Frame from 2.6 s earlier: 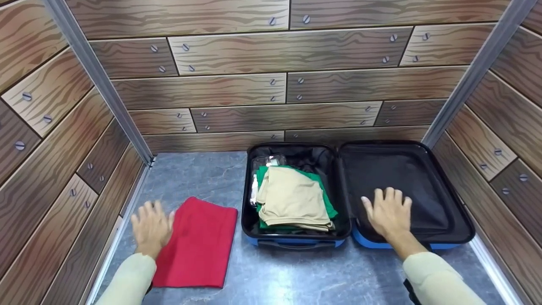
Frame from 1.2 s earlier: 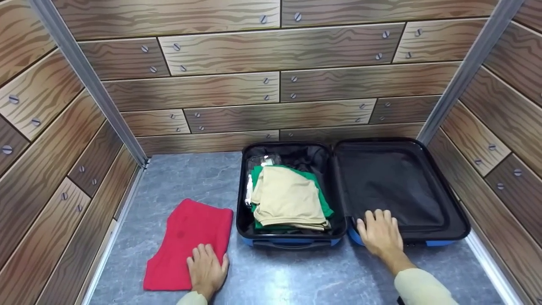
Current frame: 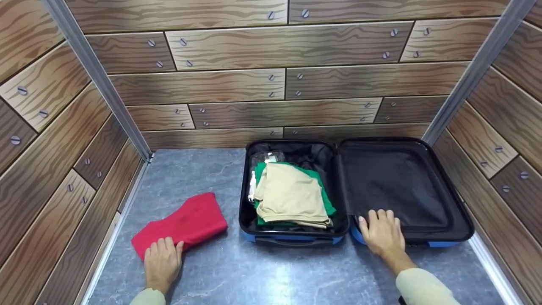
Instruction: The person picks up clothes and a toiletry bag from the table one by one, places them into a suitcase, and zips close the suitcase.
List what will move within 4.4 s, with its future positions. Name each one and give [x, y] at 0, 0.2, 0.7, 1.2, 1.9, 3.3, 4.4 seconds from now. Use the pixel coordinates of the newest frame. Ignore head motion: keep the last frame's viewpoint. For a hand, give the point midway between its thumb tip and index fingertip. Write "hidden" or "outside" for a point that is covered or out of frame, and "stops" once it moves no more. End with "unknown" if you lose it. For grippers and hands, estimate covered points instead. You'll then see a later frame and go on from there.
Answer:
red folded garment: [182, 227] [182, 225] [189, 219] [196, 214] [228, 199] [295, 200] [294, 200]
left hand: [187, 244] [186, 240] [185, 217] [193, 200] [228, 181] [278, 169] [249, 193]
right hand: [371, 221] [370, 221] [369, 222] [357, 200] [279, 176] [329, 164] [373, 195]

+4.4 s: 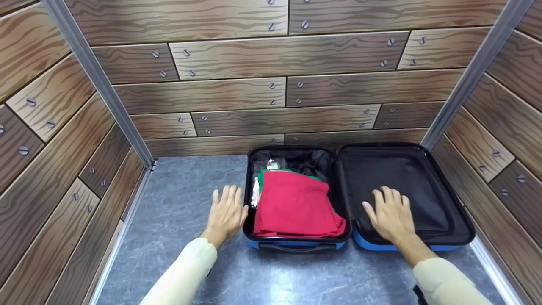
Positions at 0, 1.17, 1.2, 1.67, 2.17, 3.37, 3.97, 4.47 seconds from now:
blue hard-shell suitcase: [347, 197] [347, 197] [347, 197] [347, 197] [347, 197] [348, 195] [345, 190] [336, 183]
left hand: [252, 199] [253, 220] stops
right hand: [374, 200] [385, 229] [385, 229] [387, 230] [470, 238] [476, 225] [472, 187] [437, 165]

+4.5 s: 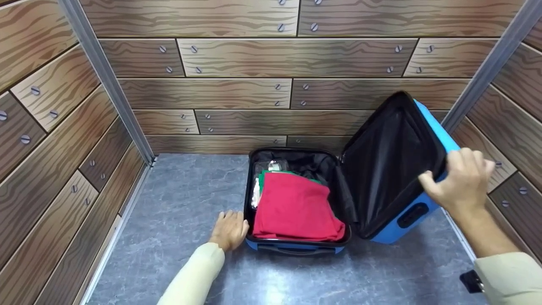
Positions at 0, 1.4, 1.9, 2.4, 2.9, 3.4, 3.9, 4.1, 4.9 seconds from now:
blue hard-shell suitcase: [339, 186] [296, 189] stops
left hand: [253, 223] [221, 227] [238, 201] [276, 180] [295, 188] stops
right hand: [442, 173] [337, 232] [364, 219] [375, 212] [356, 219] [357, 221] [359, 224] [360, 224] [360, 231]

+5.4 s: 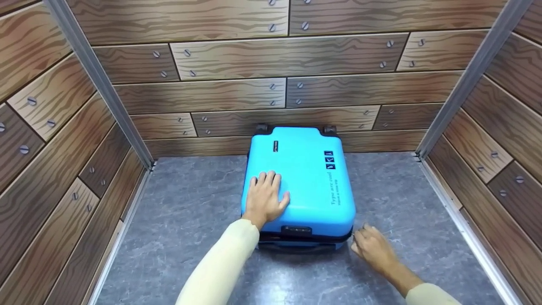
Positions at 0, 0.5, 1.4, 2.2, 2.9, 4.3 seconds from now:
left hand: [291, 187] [292, 186] [315, 212] [279, 189] [274, 190] [252, 223]
right hand: [360, 240] [356, 245] [351, 253] [335, 254] [305, 253] [277, 245]

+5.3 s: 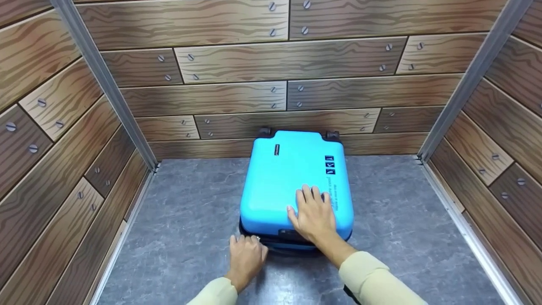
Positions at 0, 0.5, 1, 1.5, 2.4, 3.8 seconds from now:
blue hard-shell suitcase: [296, 192] [297, 191] [297, 191] [298, 191] [315, 194] [313, 200]
left hand: [266, 246] [262, 244] [254, 244] [243, 238] [275, 258] [291, 262]
right hand: [301, 202] [299, 205] [288, 218] [289, 219] [331, 228] [300, 216]

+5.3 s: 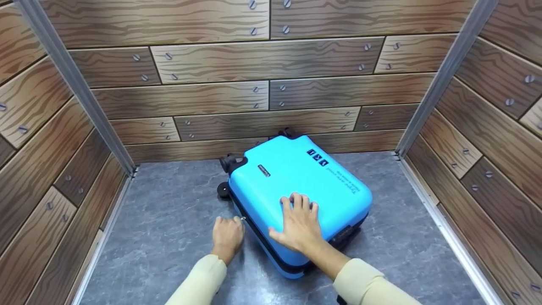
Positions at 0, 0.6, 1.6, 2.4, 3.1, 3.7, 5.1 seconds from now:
blue hard-shell suitcase: [298, 200] [296, 200] [284, 206] stops
left hand: [248, 227] [250, 234] [282, 267] [274, 267] [255, 266] [243, 264] [225, 258]
right hand: [283, 216] [284, 227] [313, 225] [306, 225] stops

